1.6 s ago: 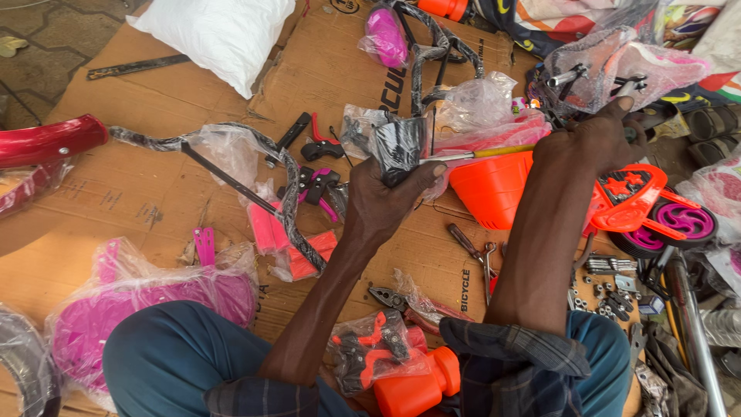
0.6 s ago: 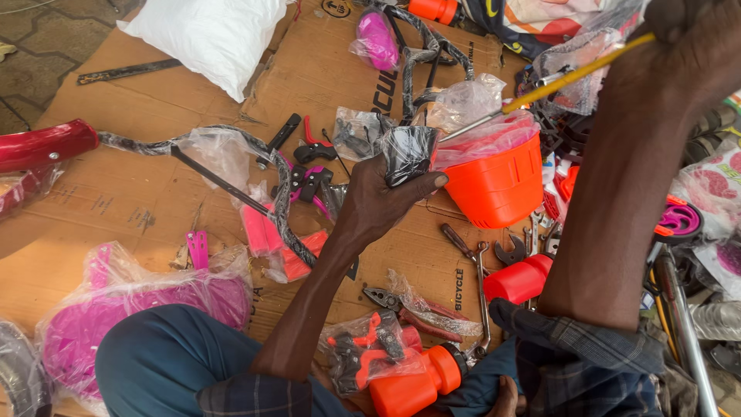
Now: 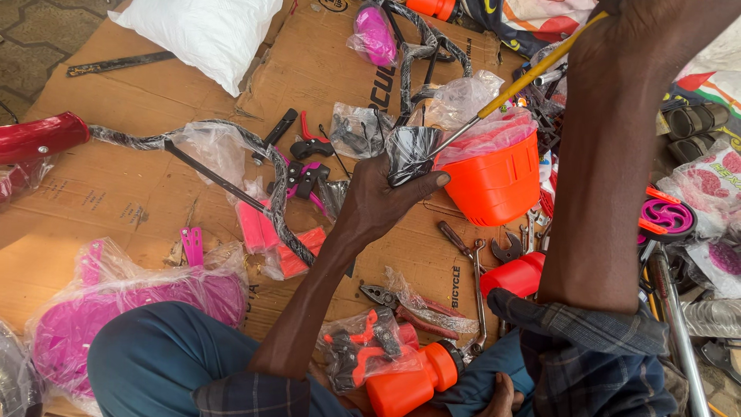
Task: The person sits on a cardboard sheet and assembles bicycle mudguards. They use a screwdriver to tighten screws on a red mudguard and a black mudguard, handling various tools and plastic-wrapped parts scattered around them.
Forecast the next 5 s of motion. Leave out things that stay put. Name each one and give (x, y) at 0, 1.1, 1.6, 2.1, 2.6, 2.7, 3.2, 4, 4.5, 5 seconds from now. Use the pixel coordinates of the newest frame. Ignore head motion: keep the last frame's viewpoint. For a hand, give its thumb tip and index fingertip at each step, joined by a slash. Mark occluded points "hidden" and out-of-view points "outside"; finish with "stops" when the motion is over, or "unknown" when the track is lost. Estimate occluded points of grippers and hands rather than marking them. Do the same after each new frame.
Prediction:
black plastic-wrapped mudguard: (408, 155) (415, 158) (381, 140) (381, 169) (381, 161) (381, 160) (383, 152) (390, 141) (314, 154) (323, 127)
yellow screwdriver with green handle: (527, 79) (523, 182) (476, 230) (431, 275) stops
red-handled pliers: (405, 306) (405, 306) (405, 306) (405, 306) (405, 306) (405, 306) (405, 306) (405, 313) (432, 306) (481, 287)
left hand: (441, 180)/(424, 182) (444, 190)/(425, 186) (383, 119)/(385, 147) (387, 122)/(387, 138) (363, 106)/(383, 147) (359, 109)/(378, 152) (358, 118)/(399, 146) (416, 168)/(411, 162) (425, 191)/(420, 152) (415, 181)/(412, 149)
right hand: outside/(696, 6) outside/(699, 186) (404, 224)/(407, 212) (411, 161)/(411, 134) (401, 157)/(406, 149) (402, 160)/(405, 151) (390, 175)/(404, 146) (430, 339)/(437, 318) (447, 324)/(463, 327) (505, 349)/(472, 295)

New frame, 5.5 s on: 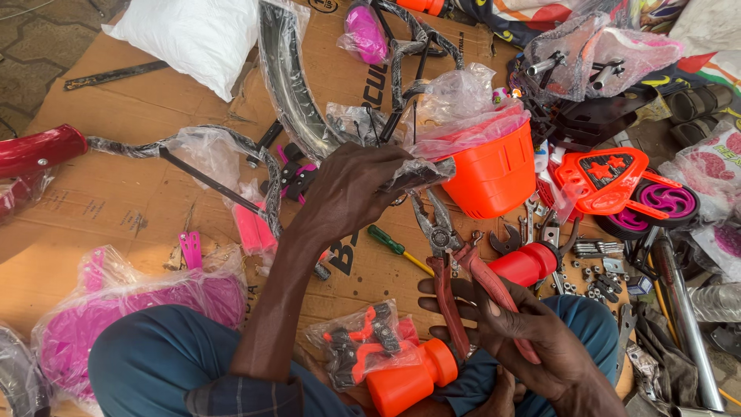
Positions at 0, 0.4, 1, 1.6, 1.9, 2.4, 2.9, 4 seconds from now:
black plastic-wrapped mudguard: (307, 125) (314, 129) (315, 144) (307, 175) (302, 177) (305, 169) (307, 169) (437, 158)
red-handled pliers: (452, 255) (451, 256) (455, 260) (453, 256) (457, 256) (444, 267) (428, 275) (413, 300)
left hand: (406, 190)/(407, 162) (413, 197)/(412, 174) (419, 204)/(410, 187) (413, 205)/(395, 194) (412, 210)/(397, 198) (408, 214)/(406, 193) (404, 217)/(402, 203) (320, 151)/(305, 145)
right hand: (493, 306)/(455, 273) (490, 297)/(460, 276) (481, 305)/(458, 288) (493, 295)/(454, 274) (495, 289)/(471, 295) (462, 285)/(436, 323) (410, 315)/(411, 329) (483, 122)/(476, 102)

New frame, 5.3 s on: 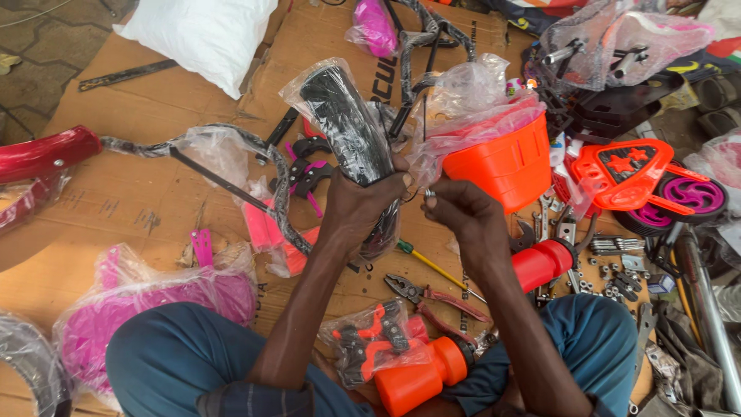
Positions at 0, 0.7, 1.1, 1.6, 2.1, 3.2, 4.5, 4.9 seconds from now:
black plastic-wrapped mudguard: (359, 145) (367, 143) (359, 141) (366, 145) (375, 146) (410, 150) (362, 261) (366, 268)
small silver screw: (430, 195) (414, 179) (414, 178) (420, 186) (438, 170) hidden hidden hidden
left hand: (405, 181)/(402, 169) (414, 184)/(411, 178) (405, 182)/(401, 173) (408, 189)/(404, 182) (416, 186)/(416, 188) (437, 208)/(428, 214) (389, 190)/(388, 181) (389, 205)/(390, 194)
right hand: (436, 203)/(436, 194) (427, 188)/(421, 174) (423, 193)/(408, 175) (424, 198)/(408, 181) (453, 166)/(451, 166) (431, 149)/(439, 137) (391, 173)/(397, 183) (395, 193)/(415, 172)

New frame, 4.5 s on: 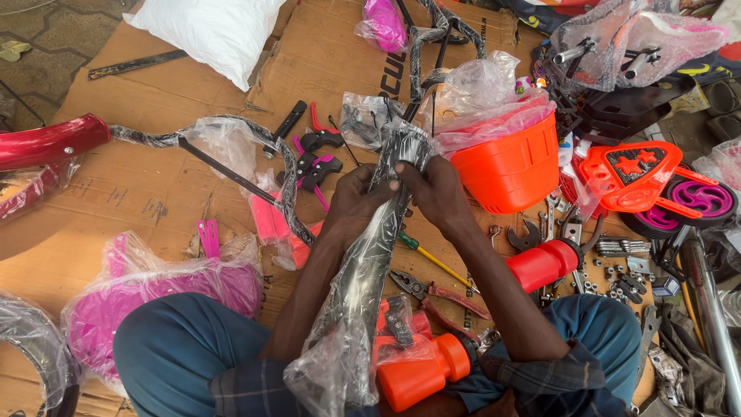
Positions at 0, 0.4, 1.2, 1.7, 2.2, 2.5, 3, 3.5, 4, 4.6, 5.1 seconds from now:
black plastic-wrapped mudguard: (368, 255) (372, 262) (360, 270) (362, 267) (350, 226) (341, 227) (352, 236) (358, 255) (355, 248) (358, 240) (355, 242)
black wire mudguard stay: (395, 147) (395, 147) (395, 147) (395, 147) (395, 147) (406, 179) (455, 254) (437, 241) (341, 236) (388, 168) (382, 173)
black wire mudguard stay: (357, 164) (357, 164) (357, 164) (357, 164) (357, 164) (383, 149) (409, 198) (409, 198) (409, 198) hidden hidden
left hand: (398, 184)/(397, 175) (397, 199)/(398, 188) (393, 212)/(388, 213) (386, 214)/(387, 209) (353, 188)/(356, 175) (348, 186)/(352, 170) (366, 197)/(372, 192) (382, 209)/(387, 199) (376, 207)/(380, 198) stops
right hand: (400, 166)/(405, 177) (404, 187)/(424, 166) (406, 209)/(395, 203) (399, 200)/(396, 191) (406, 207)/(409, 200) (449, 206)/(447, 203) (473, 273)/(472, 268) (462, 248)/(451, 241) (370, 253)/(367, 231) (411, 176)/(412, 179) (402, 185)/(404, 188)

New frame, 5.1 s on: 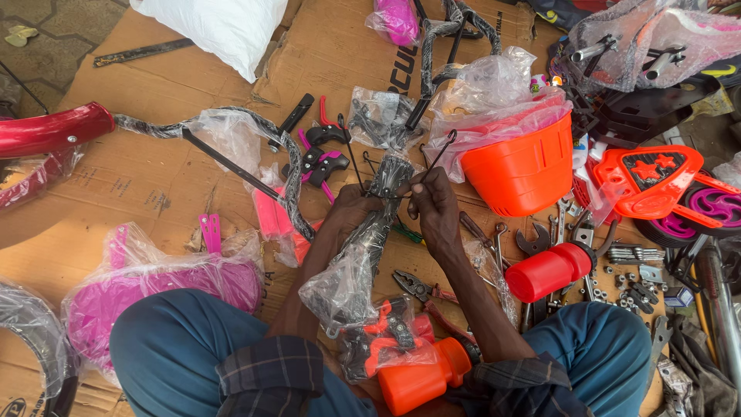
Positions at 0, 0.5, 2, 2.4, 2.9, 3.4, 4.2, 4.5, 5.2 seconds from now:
black plastic-wrapped mudguard: (365, 241) (370, 239) (370, 254) (369, 251) (370, 252) (368, 249) (368, 246) (370, 247) (361, 261)
black wire mudguard stay: (396, 176) (409, 187) (409, 196) (410, 195) (411, 195) (406, 195) (409, 196) (408, 195) (394, 174)
left hand: (385, 206)/(389, 201) (386, 195)/(391, 202) (388, 203)/(382, 212) (388, 204)/(382, 213) (389, 202)/(380, 206) (386, 204)/(379, 209) (387, 202)/(383, 209) (388, 203)/(385, 212) (426, 206)/(441, 197)
right hand: (415, 185)/(417, 188) (420, 202)/(413, 201) (403, 202)/(399, 197) (403, 201)/(393, 198) (401, 208)/(400, 198) (402, 205)/(401, 200) (399, 206)/(397, 199) (399, 204)/(397, 199) (443, 171)/(428, 163)

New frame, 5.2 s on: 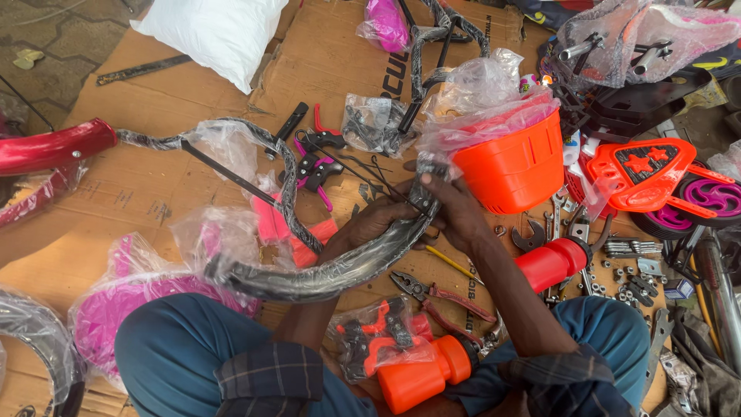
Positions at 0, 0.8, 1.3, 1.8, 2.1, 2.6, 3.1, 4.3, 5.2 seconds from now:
black plastic-wrapped mudguard: (353, 266) (396, 140) (381, 119) (404, 135) (374, 100) (344, 111) (339, 118) (342, 126) (348, 129)
yellow screwdriver with green handle: (449, 262) (449, 262) (449, 262) (496, 236) (528, 218) (468, 205) (418, 221) (412, 220) (403, 232)
black wire mudguard stay: (370, 180) (341, 126) (329, 114) (350, 117) (334, 104) (308, 84) (308, 85) (311, 89) (316, 92)
left hand: (413, 210)/(429, 201) (413, 191)/(367, 148) (399, 174)/(395, 144) (417, 179)/(416, 147) (394, 147)/(390, 111) (370, 144)/(356, 125) (361, 148)/(356, 126) (362, 160)/(357, 141) (365, 167)/(362, 147)
right hand: (428, 175)/(414, 168) (380, 135)/(431, 92) (408, 202)/(409, 187) (398, 235)/(381, 203) (582, 213)/(602, 202) (487, 315)/(491, 265) (456, 289)/(463, 263) (456, 292)/(462, 263) (435, 297)/(444, 279)

